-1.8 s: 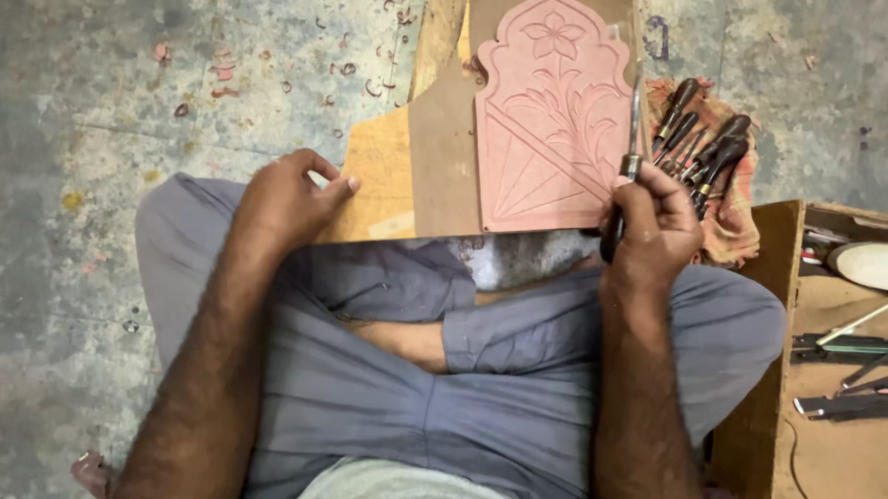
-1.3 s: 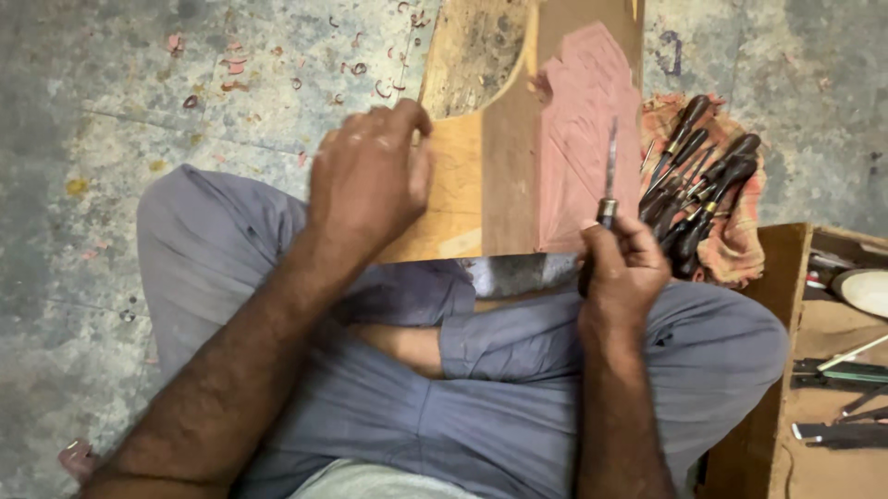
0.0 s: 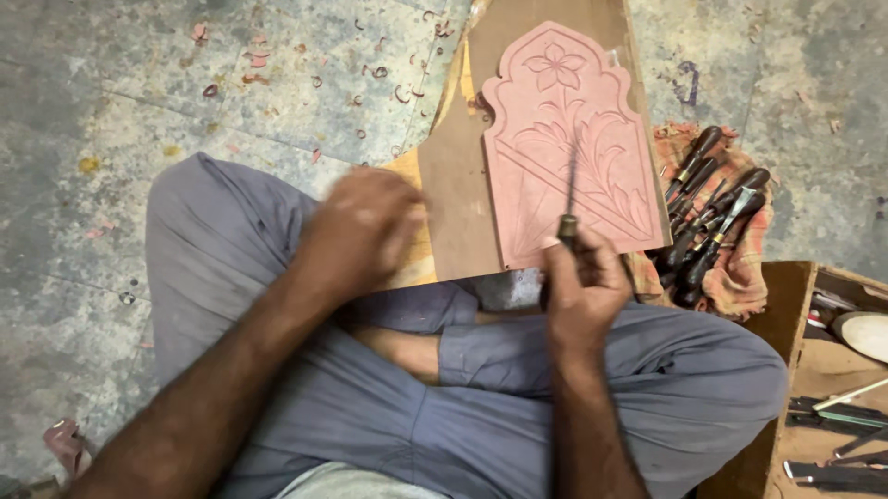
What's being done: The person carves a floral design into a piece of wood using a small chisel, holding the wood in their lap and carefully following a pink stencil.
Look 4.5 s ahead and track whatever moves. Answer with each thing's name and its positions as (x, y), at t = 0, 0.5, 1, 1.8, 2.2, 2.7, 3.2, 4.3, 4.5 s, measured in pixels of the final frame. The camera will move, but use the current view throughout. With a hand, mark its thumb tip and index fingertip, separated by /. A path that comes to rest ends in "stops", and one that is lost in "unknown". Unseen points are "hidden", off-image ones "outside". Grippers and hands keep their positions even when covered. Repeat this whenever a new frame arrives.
wooden board with pink floral carved panel: (534, 152) (529, 155) (519, 152) (489, 143) (491, 142) (494, 145) stops
small chisel with dark handle and brass collar: (568, 226) (588, 218) (585, 219) (567, 235) (504, 285) (505, 278) (506, 281) (504, 265) (504, 260)
left hand: (417, 220)/(415, 205) (456, 140)/(482, 123) (431, 117)/(418, 88) (417, 121)/(407, 63) (492, 216)/(458, 108) (498, 241)/(468, 117) (495, 242)/(464, 115) (496, 225)/(459, 110) (497, 219)/(458, 107)
right hand: (555, 243)/(565, 226) (575, 233)/(579, 223) (573, 234)/(580, 221) (552, 251)/(565, 237) (494, 302)/(510, 278) (502, 297)/(514, 278) (503, 301)/(513, 282) (504, 283)/(513, 263) (505, 279)/(515, 259)

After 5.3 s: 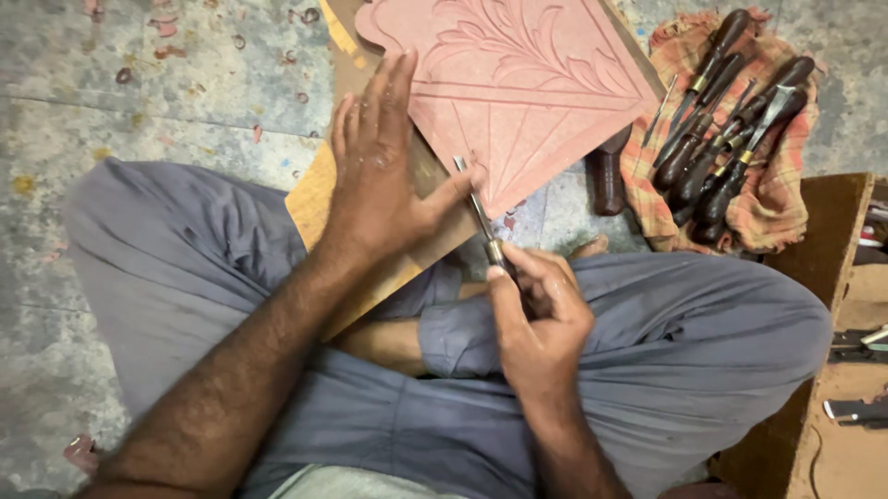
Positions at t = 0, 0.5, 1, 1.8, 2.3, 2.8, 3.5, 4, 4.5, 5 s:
small chisel with dark handle and brass collar: (494, 251) (503, 278) (501, 271) (500, 264) (485, 231) (505, 274) (507, 276) (493, 244) (491, 238) (493, 232)
left hand: (480, 184)/(403, 56) (489, 222)/(425, 47) (488, 219)/(426, 48) (484, 205)/(416, 48) (471, 173)/(410, 44) (487, 212)/(417, 47) (484, 206)/(419, 46) (470, 175)/(416, 44) (472, 174)/(405, 33) (473, 169)/(410, 33)
right hand: (497, 274)/(506, 247) (506, 302)/(514, 277) (504, 295)/(513, 268) (503, 287)/(512, 262) (488, 254)/(496, 229) (509, 296)/(518, 269) (509, 298)/(518, 270) (496, 268)/(505, 242) (495, 261)/(504, 235) (498, 254)/(507, 227)

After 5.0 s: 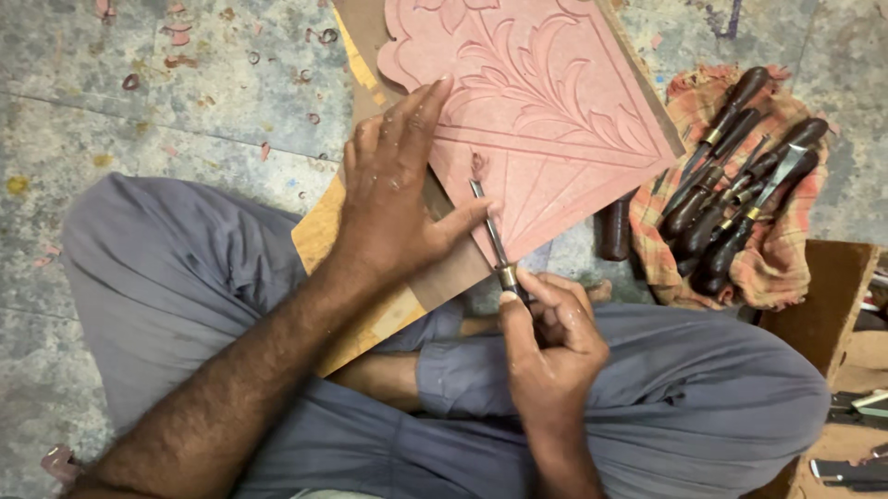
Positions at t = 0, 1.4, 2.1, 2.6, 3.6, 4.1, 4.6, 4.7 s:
small chisel with dark handle and brass collar: (506, 276) (516, 308) (513, 295) (510, 286) (520, 286) (513, 287) (499, 252) (496, 251)
left hand: (490, 213)/(441, 82) (491, 240)/(449, 88) (494, 231)/(456, 82) (491, 215)/(447, 77) (453, 146)/(433, 83) (496, 223)/(445, 78) (486, 187)/(444, 78) (483, 185)/(440, 80)
right hand: (510, 298)/(521, 272) (521, 330)/(531, 308) (512, 317)/(524, 295) (511, 309)/(524, 284) (526, 306)/(536, 283) (516, 310)/(525, 285) (503, 271)/(511, 248) (500, 269)/(508, 248)

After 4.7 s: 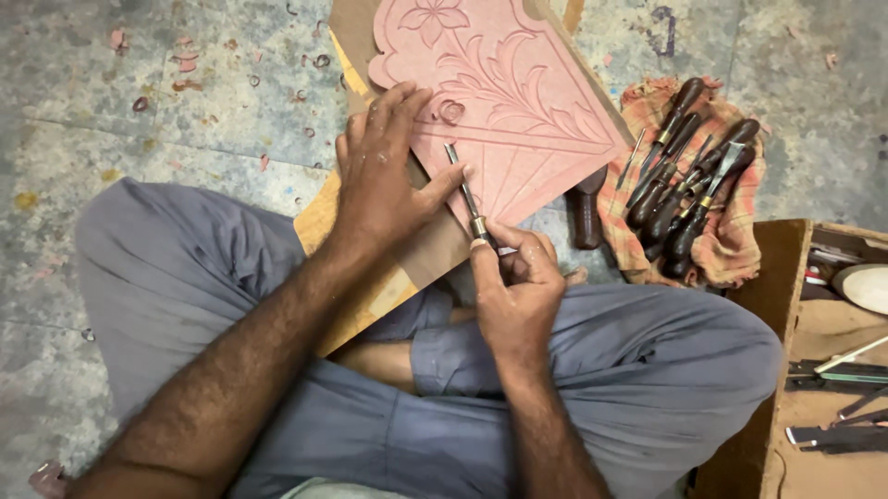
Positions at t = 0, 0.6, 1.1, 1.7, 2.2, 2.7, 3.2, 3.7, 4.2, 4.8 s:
small chisel with dark handle and brass collar: (477, 226) (490, 262) (473, 229) (490, 233) (492, 250) (486, 231) (483, 223) (493, 253) (489, 245) (483, 228)
left hand: (463, 175)/(424, 90) (474, 210)/(427, 101) (459, 177)/(425, 91) (457, 171)/(418, 95) (480, 194)/(423, 80) (470, 181)/(424, 77) (470, 177)/(426, 80) (429, 128)/(418, 92) (478, 200)/(427, 83) (471, 182)/(427, 90)
right hand: (481, 241)/(486, 223) (492, 282)/(498, 260) (477, 251)/(483, 225) (493, 251)/(499, 232) (498, 270)/(502, 245) (490, 249)/(496, 228) (491, 240)/(495, 221) (502, 270)/(504, 250) (493, 263)/(497, 243) (489, 244)/(492, 223)

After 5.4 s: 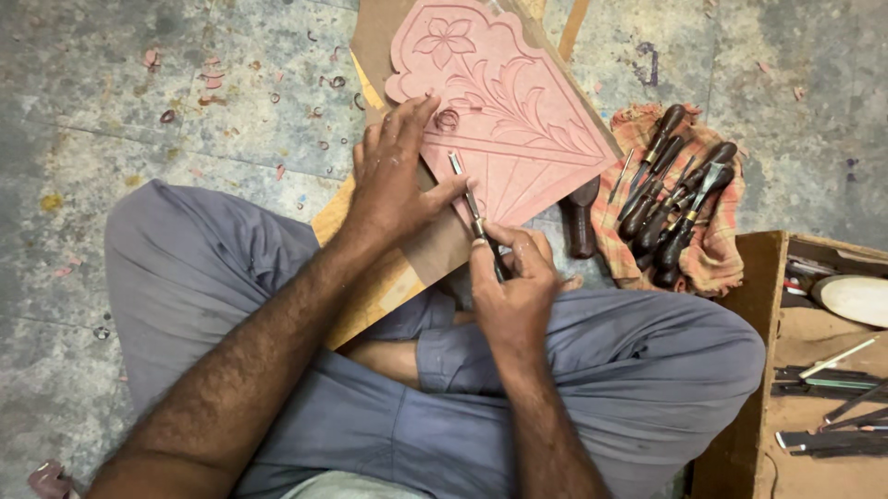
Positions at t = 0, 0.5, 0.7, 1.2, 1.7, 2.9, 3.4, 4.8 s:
small chisel with dark handle and brass collar: (479, 227) (501, 239) (490, 244) (490, 241) (484, 230) (503, 263) (506, 264) (502, 254)
left hand: (466, 189)/(432, 99) (442, 145)/(426, 95) (439, 144)/(426, 94) (477, 201)/(433, 94) (471, 185)/(433, 98) (492, 222)/(444, 96) (490, 219)/(444, 90) (486, 207)/(445, 91)
right hand: (483, 245)/(488, 224) (505, 256)/(510, 239) (494, 261)/(501, 240) (496, 256)/(502, 238) (488, 243)/(492, 225) (508, 281)/(515, 261) (511, 282)/(518, 261) (506, 272)/(512, 253)

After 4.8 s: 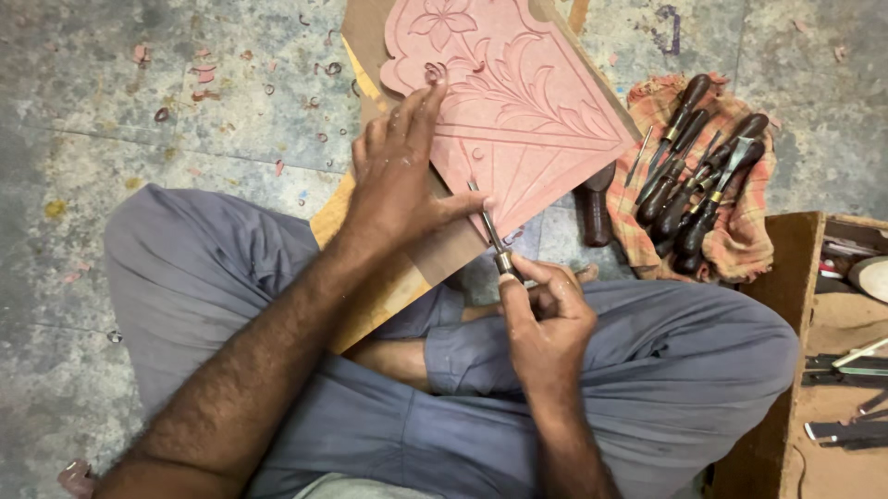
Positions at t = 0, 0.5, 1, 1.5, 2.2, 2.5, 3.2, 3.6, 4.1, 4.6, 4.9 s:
small chisel with dark handle and brass collar: (504, 261) (495, 238) (499, 256) (494, 249) (488, 235) (496, 244) (553, 257) (552, 278) (524, 302) (521, 312) (521, 310)
left hand: (485, 209)/(437, 83) (480, 183)/(433, 73) (484, 206)/(441, 83) (479, 201)/(438, 82) (476, 186)/(440, 82) (477, 194)/(438, 86) (440, 126)/(419, 81) (524, 305)/(533, 225) (486, 229)/(445, 101) (505, 261)/(460, 114) (506, 259)/(458, 114)
right hand: (508, 280)/(515, 259) (499, 256)/(506, 234) (503, 276)/(510, 252) (499, 267)/(505, 244) (493, 256)/(499, 234) (500, 260)/(505, 239) (556, 275)/(565, 255) (554, 299)/(566, 279) (521, 326)/(535, 306) (519, 337)/(530, 319) (521, 335)/(529, 319)

